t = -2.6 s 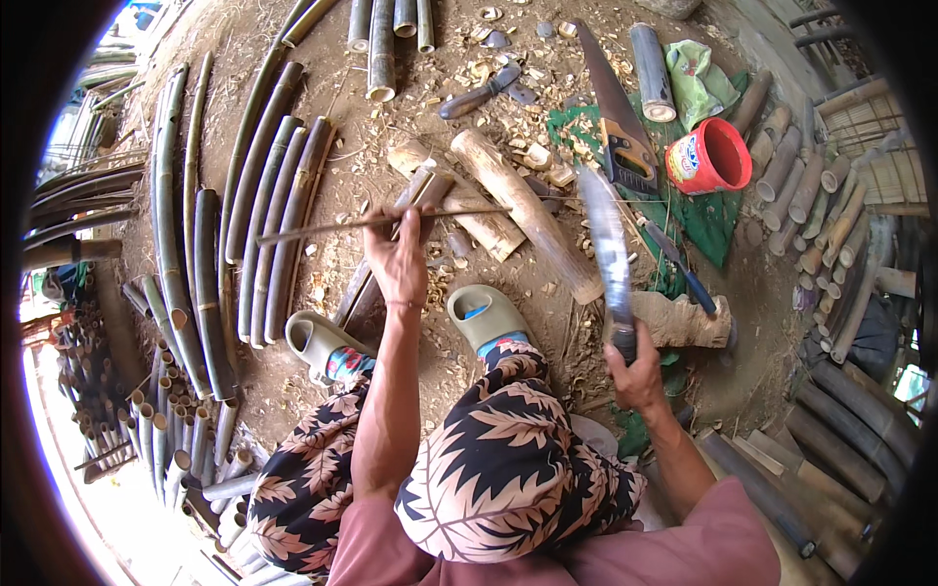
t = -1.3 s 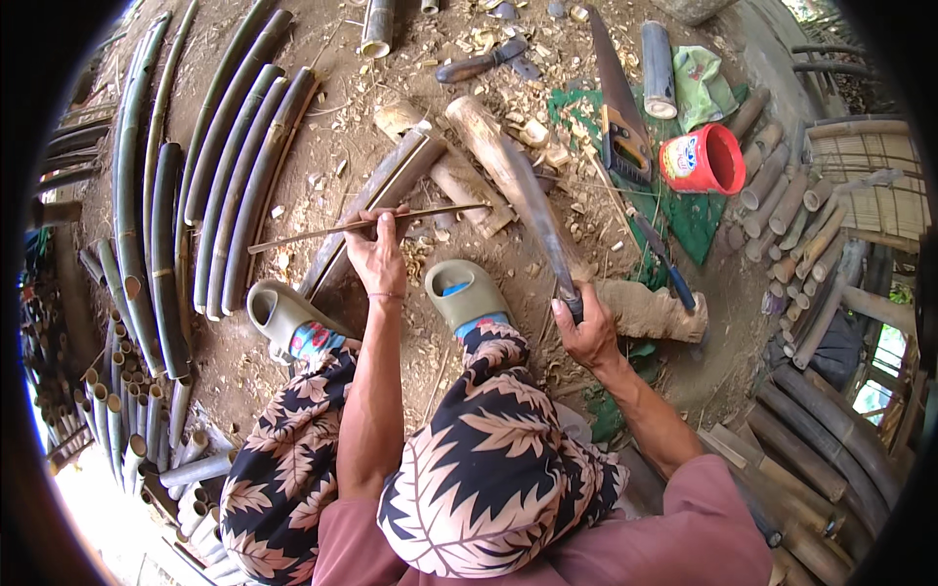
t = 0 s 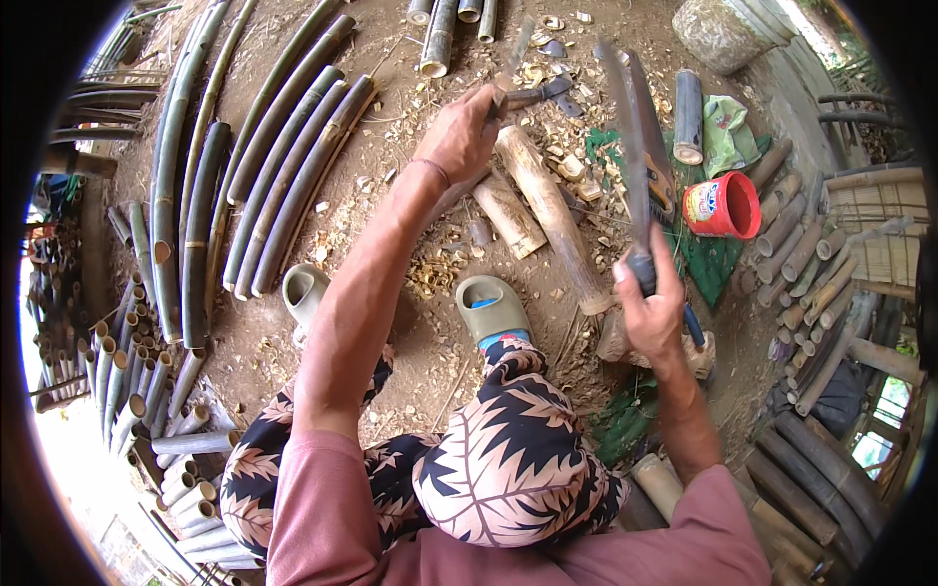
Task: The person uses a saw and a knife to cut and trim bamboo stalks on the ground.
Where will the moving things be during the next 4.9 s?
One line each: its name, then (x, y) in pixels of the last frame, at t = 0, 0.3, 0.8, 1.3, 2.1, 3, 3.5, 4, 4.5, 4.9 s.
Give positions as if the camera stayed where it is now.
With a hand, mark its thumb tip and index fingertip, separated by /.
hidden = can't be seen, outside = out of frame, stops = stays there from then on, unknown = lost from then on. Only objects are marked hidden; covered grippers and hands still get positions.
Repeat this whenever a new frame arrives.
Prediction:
machete with dark and orange handle: (638, 183) (636, 112) (715, 139) (561, 270) (547, 269) (539, 276) (529, 266) (510, 263) (573, 259) (612, 229)
thin bamboo strip: (501, 91) (498, 91) (433, 98) (456, 166) (450, 208) (454, 220) (454, 218) (438, 232) (401, 163) (456, 84)
left hand: (496, 117)/(493, 112) (491, 119)/(491, 117) (455, 106)/(457, 96) (489, 190)/(487, 179) (489, 217)/(489, 206) (493, 221)/(494, 212) (495, 224)/(495, 214) (493, 228)/(497, 220) (446, 170)/(445, 164) (469, 121)/(472, 115)
right hand: (620, 266)/(643, 221) (667, 198)/(664, 132) (687, 195)/(722, 131) (575, 314)/(580, 306) (557, 301)/(565, 297) (553, 300)/(563, 299) (545, 309)/(556, 302) (536, 305)/(545, 301) (573, 299)/(577, 299) (605, 277)/(610, 281)

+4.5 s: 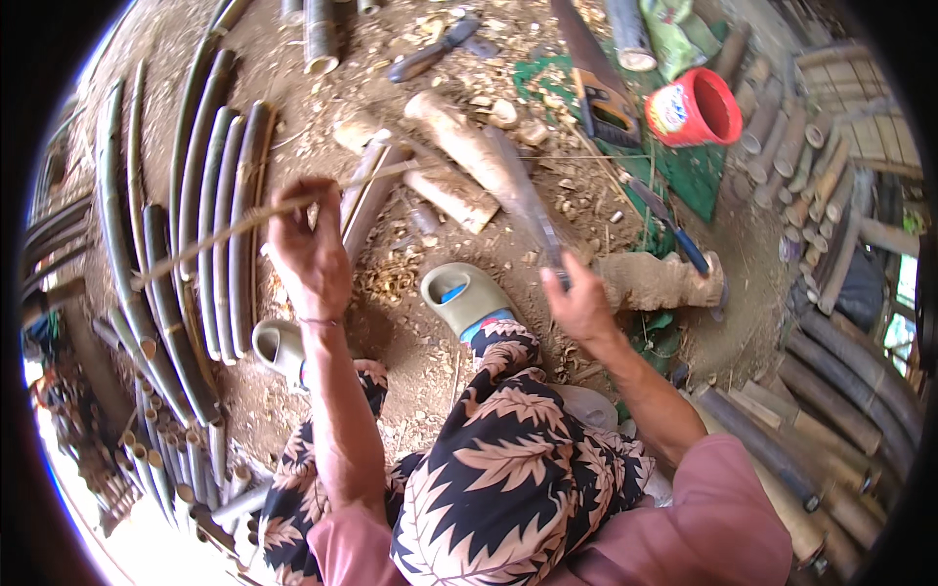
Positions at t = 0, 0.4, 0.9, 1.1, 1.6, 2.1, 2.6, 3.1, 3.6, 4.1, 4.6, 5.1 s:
machete with dark and orange handle: (533, 217) (572, 169) (727, 42) (597, 2) (580, 30) (508, 50) (566, 43) (529, 152) stops
hand saw with orange and black handle: (594, 70) (594, 70) (594, 70) (594, 70) (594, 70) (594, 70) (594, 70) (578, 49) (652, 49) (552, 263) (453, 195) (452, 193)
thin bamboo strip: (286, 207) (338, 77) (417, 58) (422, 57) (423, 61) (418, 72) (406, 67) (390, 111) (461, 109) (503, 106) stops
bundle of split bamboo slats: (356, 220) (356, 220) (356, 220) (356, 220) (356, 220) (356, 220) (350, 226) (347, 229) (176, 263) (217, 286) (266, 308) (272, 316)
left hand: (337, 190)/(334, 184) (344, 122)/(346, 113) (383, 108)/(379, 105) (389, 106)/(383, 105) (392, 108)/(387, 110) (393, 116)/(390, 124) (382, 126)/(383, 115) (306, 311)/(312, 294) (163, 236)/(164, 234) (255, 211)/(204, 230) (282, 260)/(242, 265) (292, 250)/(244, 260)
right hand: (542, 268)/(547, 264) (570, 237)/(577, 238) (631, 150)/(672, 38) (600, 93)/outside (575, 137)/(491, 66) (574, 166)/(500, 108) (587, 153)/(549, 87) (585, 136)/(592, 93) (685, 128)/(707, 103) (634, 367)/(635, 330) (534, 289)/(525, 247) (530, 286)/(522, 247)

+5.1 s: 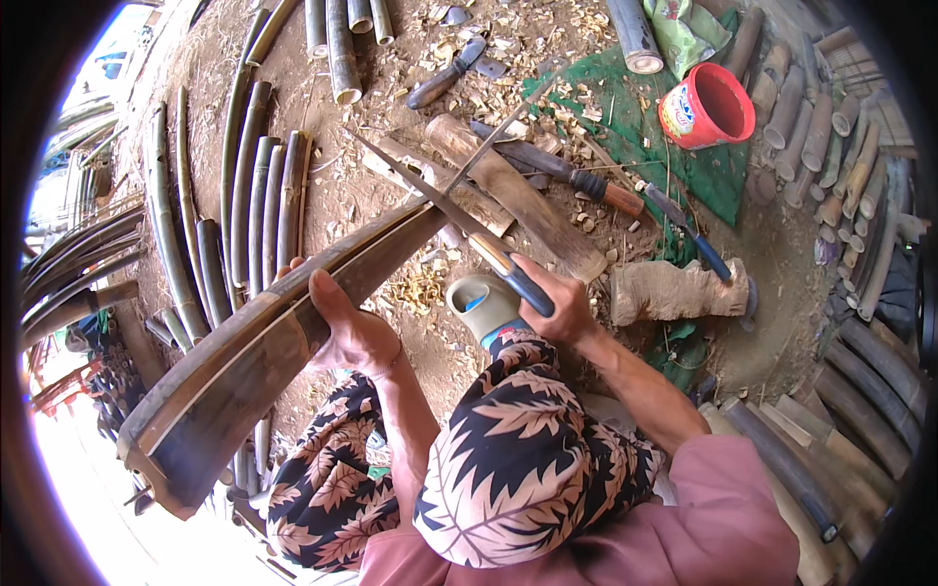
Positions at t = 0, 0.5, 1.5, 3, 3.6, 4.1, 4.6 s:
machete with dark and orange handle: (561, 170) (561, 170) (561, 170) (596, 217) (555, 249) (558, 247) (588, 181)
hand saw with orange and black handle: (457, 215) (463, 227) (621, 123) stops
thin bamboo strip: (498, 132) (490, 151) (473, 142) (378, 239) (377, 250) (386, 266) (311, 176)
bundle of split bamboo slats: (293, 322) (285, 330) (375, 240) (339, 274) stops
left hand: (311, 273)/(277, 279) (301, 274)/(269, 277) (403, 261)/(379, 213) (398, 228)/(401, 226) (405, 234)/(405, 233) (408, 238)/(407, 238) (365, 170)/(366, 168)
right hand: (539, 298)/(528, 261) (539, 294)/(533, 255) (551, 149)/(543, 132) (582, 303)/(583, 273) (555, 302)/(567, 277) (570, 305)/(584, 288) (565, 267)/(571, 255)

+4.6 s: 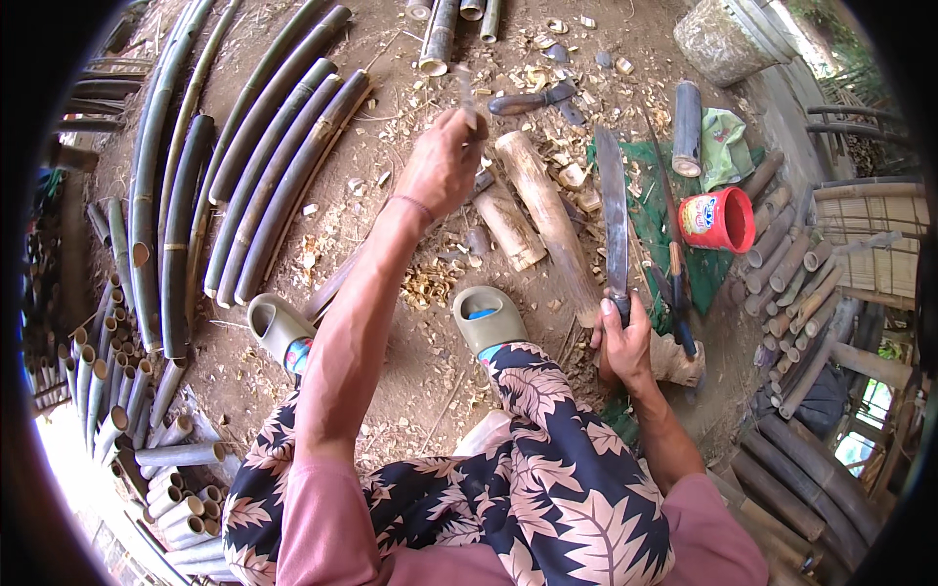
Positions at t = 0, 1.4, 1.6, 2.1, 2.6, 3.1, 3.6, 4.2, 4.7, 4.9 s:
machete with dark and orange handle: (616, 242) (616, 156) (578, 154) (610, 211) (507, 240) (610, 213) (540, 138) (616, 221) stops
hand saw with orange and black handle: (671, 212) (671, 212) (671, 212) (671, 212) (671, 212) (671, 212) (671, 212) (669, 209) (736, 231) (670, 274)
thin bamboo strip: (471, 114) (500, 144) (495, 153) (496, 138) (478, 121) (492, 112) (487, 113) (458, 138) (578, 162) (595, 206)
bundle of split bamboo slats: (346, 275) (346, 275) (346, 275) (346, 275) (346, 275) (346, 275) (346, 275) (370, 228) (368, 129) (408, 166)
left hand: (474, 141)/(477, 139) (505, 159)/(491, 160) (499, 150)/(485, 151) (489, 160)/(492, 139) (484, 122)/(488, 112) (498, 127)/(498, 116) (497, 125)/(494, 112) (288, 273)/(300, 266) (357, 87)/(278, 102) (416, 101)/(294, 118)
right hand: (604, 305)/(605, 297) (607, 268)/(612, 216) (600, 259)/(600, 206) (593, 292)/(600, 253) (517, 271)/(511, 278) (599, 295)/(615, 238) (594, 229)/(591, 172) (657, 278)/(684, 258) (709, 351)/(736, 314) (669, 391)/(691, 354)

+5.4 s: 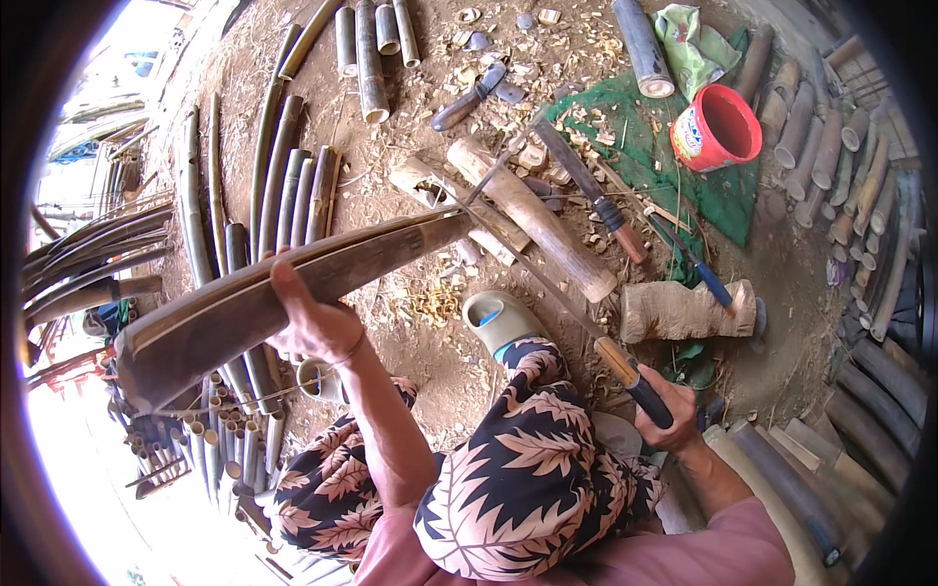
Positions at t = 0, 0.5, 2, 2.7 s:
hand saw with orange and black handle: (554, 293) (500, 229) (533, 264) (582, 189)
bundle of split bamboo slats: (293, 284) (311, 282) (313, 278) (328, 328)
left hand: (276, 262)/(267, 262) (306, 252)/(279, 259) (315, 239)/(278, 249) (257, 343)/(277, 305)
right hand: (647, 399)/(644, 365) (573, 322)/(565, 284) (609, 358)/(603, 324) (556, 351)/(576, 264)

